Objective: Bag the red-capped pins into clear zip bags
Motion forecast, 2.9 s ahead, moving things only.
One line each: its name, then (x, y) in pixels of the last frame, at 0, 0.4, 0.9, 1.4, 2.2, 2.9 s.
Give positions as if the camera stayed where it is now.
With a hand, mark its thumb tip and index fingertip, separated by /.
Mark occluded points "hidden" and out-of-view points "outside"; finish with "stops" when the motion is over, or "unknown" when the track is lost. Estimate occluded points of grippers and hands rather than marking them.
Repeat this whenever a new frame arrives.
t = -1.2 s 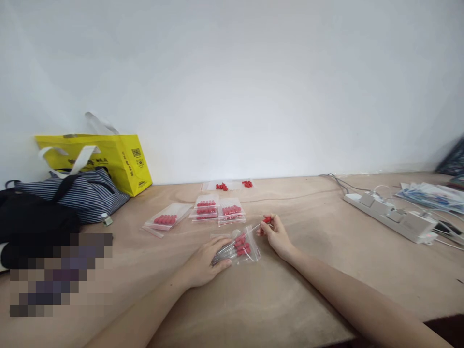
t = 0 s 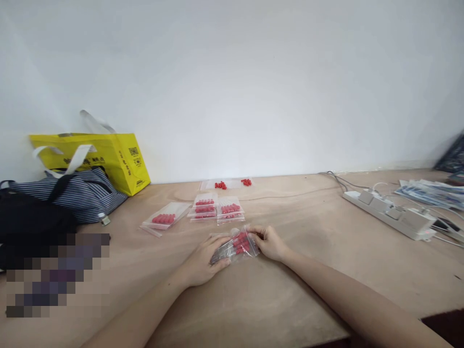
right hand: (246, 236)/(242, 238) (246, 240)/(243, 239) (243, 238)/(245, 237) (245, 233)/(242, 239) (257, 236)/(247, 236) (259, 245)/(250, 247)

